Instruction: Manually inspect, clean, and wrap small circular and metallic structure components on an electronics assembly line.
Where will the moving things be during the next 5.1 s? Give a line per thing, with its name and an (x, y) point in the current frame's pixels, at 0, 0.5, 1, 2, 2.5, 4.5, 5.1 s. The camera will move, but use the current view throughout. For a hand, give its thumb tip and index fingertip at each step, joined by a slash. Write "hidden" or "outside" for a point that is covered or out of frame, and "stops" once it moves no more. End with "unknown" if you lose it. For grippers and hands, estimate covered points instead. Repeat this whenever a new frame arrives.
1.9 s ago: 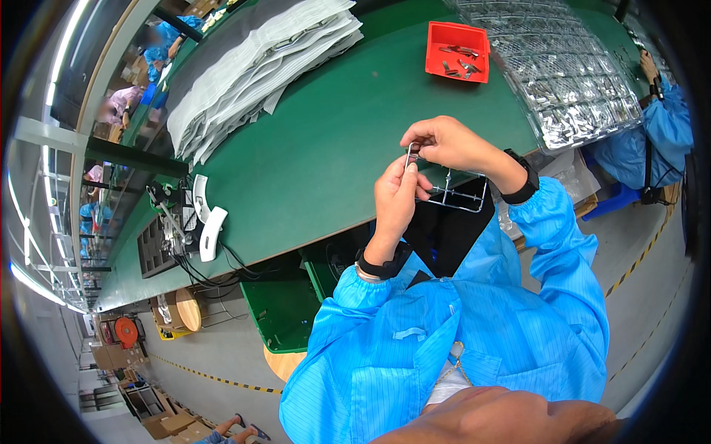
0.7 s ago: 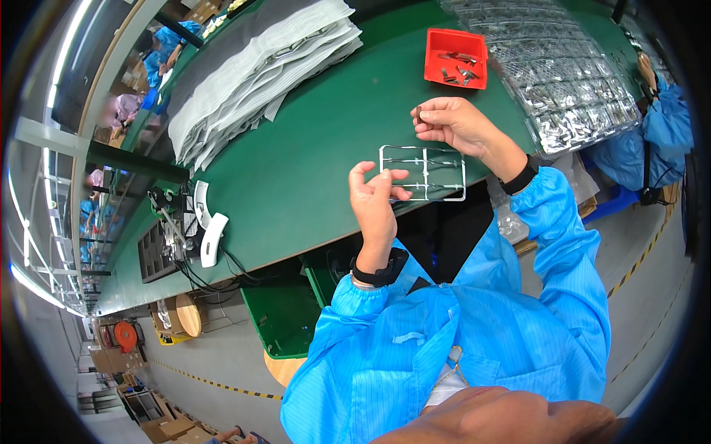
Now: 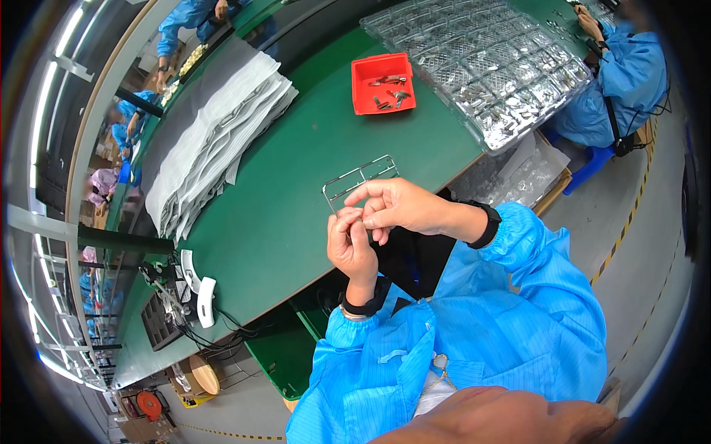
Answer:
silver plastic sprue frame: (361, 180) (361, 193) (352, 202) (322, 231) (267, 371) hidden hidden
white foam sheet marked 24: (206, 122) (206, 122) (206, 122) (206, 122) (206, 122) (168, 153) (169, 151)
left hand: (357, 223)/(358, 216) (340, 220)/(340, 210) (329, 226)/(327, 218) (299, 258)/(279, 248) (273, 396)/(267, 394) (262, 251)/(262, 245) (259, 251)/(255, 241)
right hand: (369, 224)/(351, 208) (433, 168)/(417, 160) (495, 91)/(490, 88) (469, 99)/(462, 92) (365, 168)/(350, 162) (189, 51)/(182, 50) (169, 52)/(163, 58)

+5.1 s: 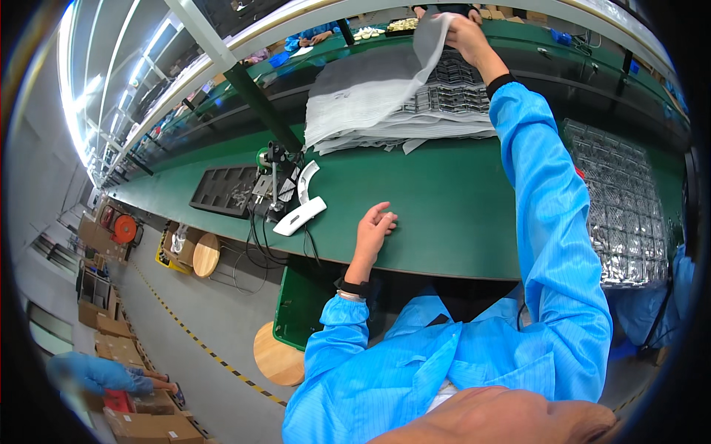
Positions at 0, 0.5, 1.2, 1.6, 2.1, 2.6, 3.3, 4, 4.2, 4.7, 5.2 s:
white foam sheet marked 24: (372, 83) (379, 63) (391, 65) (387, 53) (375, 101) (380, 178) (388, 184) (340, 190) (378, 178) (501, 199) (553, 206)
left hand: (391, 218)/(389, 207) (346, 170)/(329, 151) (355, 113)/(339, 85) (319, 68)/(315, 59) (359, 110)/(363, 101) (435, 219)/(440, 207) (389, 224)/(359, 190) (358, 229)/(331, 202) (383, 221)/(371, 192) (512, 226)/(515, 208) (555, 250)/(559, 238)
right hand: (444, 21)/(434, 19) (484, 25)/(473, 18) (500, 35)/(494, 35) (476, 32)/(465, 29) (388, 131)/(375, 131) (414, 194)/(398, 166) (388, 181)/(386, 178) (340, 185)/(340, 170) (383, 169)/(383, 151) (518, 199)/(525, 181) (607, 274)/(597, 238)

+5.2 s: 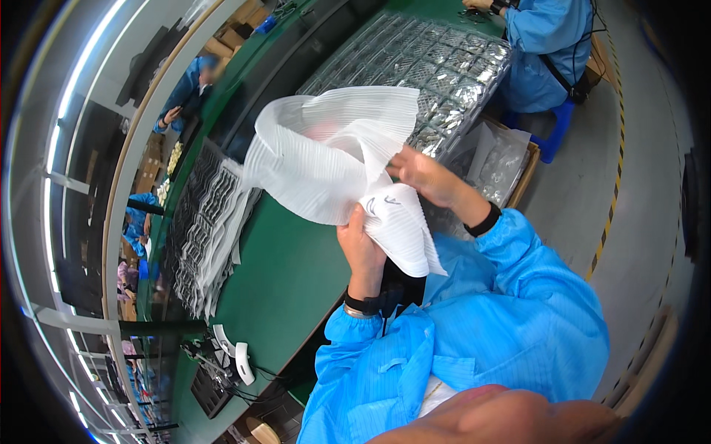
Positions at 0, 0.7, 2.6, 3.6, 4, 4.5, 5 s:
white foam sheet marked 24: (344, 166) (339, 179) (337, 220) (364, 235) stops
left hand: (358, 209)/(355, 195) (349, 217)/(349, 204) (254, 311)/(253, 311) (262, 169)/(260, 162) (332, 116)/(320, 128) (322, 117)/(318, 127) (255, 243)/(248, 237)
right hand: (402, 173)/(378, 152) (403, 188)/(382, 160) (395, 186)/(378, 160) (495, 112)/(501, 119) (487, 120)/(499, 122) (482, 113)/(494, 116) (464, 165)/(466, 172)

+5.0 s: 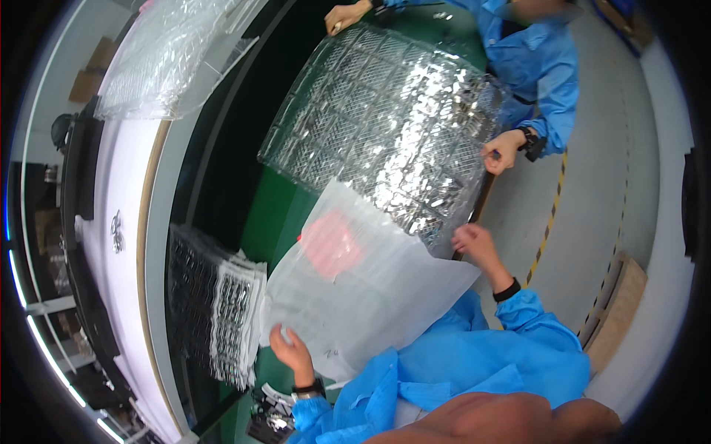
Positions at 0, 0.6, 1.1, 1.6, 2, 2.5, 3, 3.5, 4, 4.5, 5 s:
white foam sheet marked 24: (355, 283) (352, 285) (382, 265) (416, 204) (450, 208) (451, 184) (409, 169) (380, 154) (391, 154) (399, 148) (400, 146)
left hand: (289, 332)/(280, 328) (310, 332)/(299, 332) (306, 362)/(299, 365) (371, 287)/(359, 287) (363, 224)/(338, 205) (402, 244)/(398, 239) (315, 161)/(310, 165) (293, 132)/(291, 137) (299, 143)/(281, 128) (398, 270)/(371, 244) (390, 268)/(375, 247)
right hand: (458, 235)/(457, 234) (414, 253)/(424, 241) (483, 184)/(475, 177) (519, 93)/(511, 90) (492, 112)/(485, 109) (484, 83)/(475, 80) (474, 55)/(468, 51) (450, 43)/(444, 33) (453, 51)/(452, 40) (507, 93)/(512, 92) (514, 117)/(509, 119)

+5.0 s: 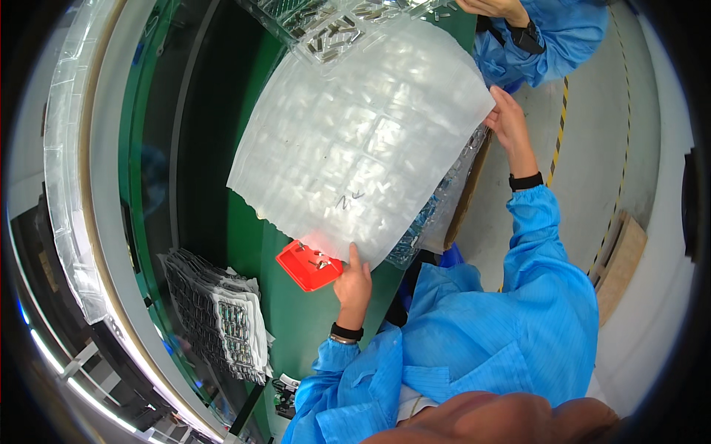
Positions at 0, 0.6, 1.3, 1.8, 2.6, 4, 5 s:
white foam sheet marked 24: (361, 139) (371, 139) (368, 132) (352, 136) (343, 144) stops
small round cream component: (260, 215) (260, 215) (260, 215) (260, 215) (260, 215) (237, 236) (234, 315)
left hand: (369, 269)/(351, 250) (368, 270)/(357, 259) (371, 260)/(364, 256) (246, 183)/(237, 180) (255, 180)/(234, 173) (238, 237)/(243, 223) (238, 310)/(231, 293)
right hand: (494, 91)/(488, 91) (506, 92)/(522, 84) (475, 61)/(479, 55) (476, 153)/(485, 142) (429, 216)/(437, 198) (434, 223)/(434, 210) (412, 225)/(406, 215)

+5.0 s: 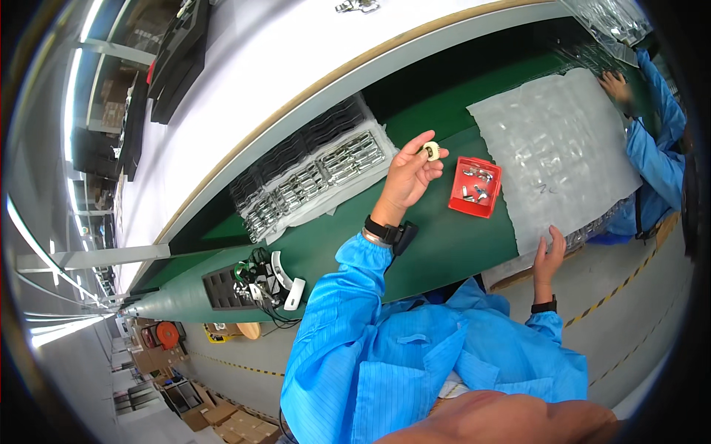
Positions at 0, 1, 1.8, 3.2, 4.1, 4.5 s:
small round cream component: (431, 151) (403, 175) (412, 235) (437, 250) (419, 236) (417, 253)
left hand: (423, 154)/(434, 137) (413, 186)/(404, 162) (418, 236)/(413, 222) (437, 251)/(440, 240) (424, 237)/(419, 224) (426, 260)/(414, 252)
right hand: (546, 242)/(553, 231) (520, 228)/(524, 216) (486, 259)/(485, 254) (439, 251)/(435, 239) (431, 231)/(418, 232) (427, 252)/(417, 249)

